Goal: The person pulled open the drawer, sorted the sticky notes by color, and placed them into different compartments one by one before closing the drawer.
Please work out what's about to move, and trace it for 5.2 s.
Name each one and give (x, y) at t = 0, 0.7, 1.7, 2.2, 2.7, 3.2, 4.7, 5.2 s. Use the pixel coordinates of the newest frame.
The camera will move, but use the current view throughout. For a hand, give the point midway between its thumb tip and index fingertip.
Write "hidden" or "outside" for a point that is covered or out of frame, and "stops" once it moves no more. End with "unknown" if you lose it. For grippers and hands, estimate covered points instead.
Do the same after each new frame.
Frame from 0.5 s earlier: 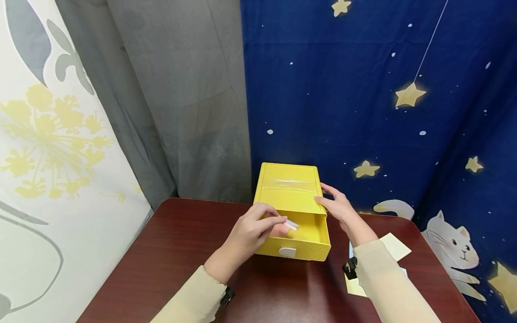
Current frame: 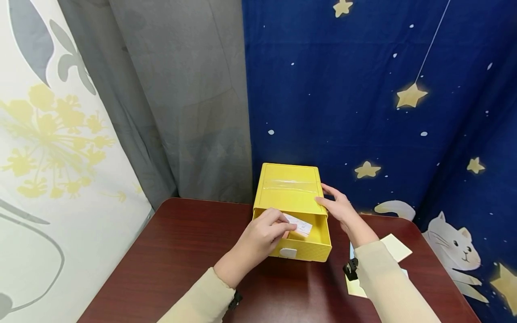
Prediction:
left hand: (288, 229) (296, 227) (289, 227) (288, 222) (285, 224) (277, 233) (270, 244) (270, 238)

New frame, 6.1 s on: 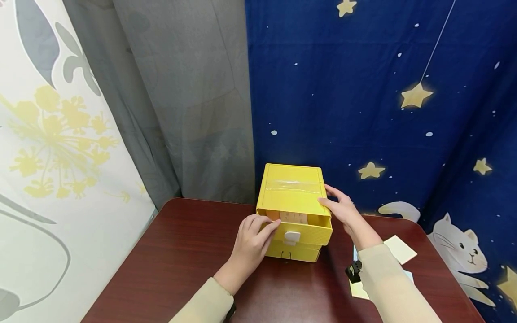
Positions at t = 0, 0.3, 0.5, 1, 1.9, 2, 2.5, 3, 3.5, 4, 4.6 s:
left hand: (274, 228) (274, 225) (275, 223) (275, 220) (275, 217) (274, 216) (273, 215) (271, 209) (263, 188) (264, 193) (264, 194)
right hand: (318, 191) (318, 191) (318, 191) (318, 191) (318, 192) (318, 192) (318, 192) (318, 191) (318, 191) (327, 194) (322, 233)

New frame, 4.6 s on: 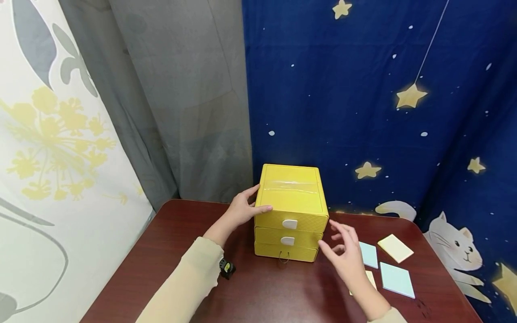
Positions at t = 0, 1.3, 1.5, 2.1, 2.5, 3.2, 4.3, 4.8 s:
yellow drawer with white handle: (288, 240) (287, 239) (287, 239) (287, 240) (287, 242) (287, 245) (287, 249) (288, 251)
right hand: (320, 232) (284, 242) (283, 240) (283, 243) (283, 246) (283, 252) (283, 266) (283, 271)

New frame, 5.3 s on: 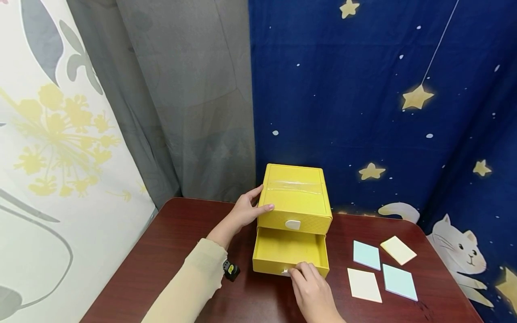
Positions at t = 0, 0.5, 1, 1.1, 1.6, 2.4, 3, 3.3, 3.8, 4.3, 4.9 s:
yellow sticky note pad: (364, 285) (364, 285) (364, 285) (364, 285) (364, 285) (364, 285) (360, 283) (360, 283) (361, 282) (361, 280) (354, 277)
right hand: (286, 274) (285, 275) (295, 275) (301, 271) (334, 249) (351, 270) (356, 280) (356, 284) (355, 283) (360, 276) (359, 275)

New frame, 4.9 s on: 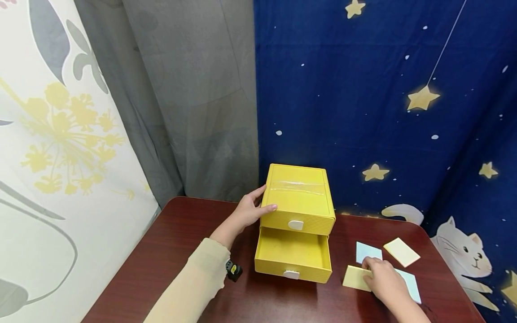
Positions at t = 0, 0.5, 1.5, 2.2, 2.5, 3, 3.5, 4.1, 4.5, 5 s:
yellow sticky note pad: (359, 279) (356, 272) (349, 252) (347, 248) (341, 250) (328, 253) (318, 252) (311, 249) stops
right hand: (362, 276) (359, 273) (354, 260) (348, 257) (345, 260) (332, 262) (322, 259) (314, 253) (313, 250) (312, 247)

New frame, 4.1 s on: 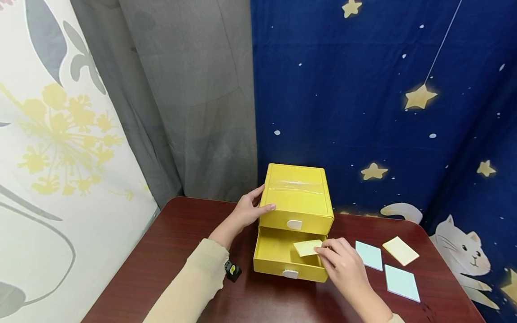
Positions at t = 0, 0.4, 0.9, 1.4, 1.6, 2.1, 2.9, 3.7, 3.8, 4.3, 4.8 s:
right hand: (313, 252) (312, 249) (311, 247) (309, 248) (310, 249) (310, 249) (311, 249) (343, 239) (349, 236) (365, 232) (377, 241)

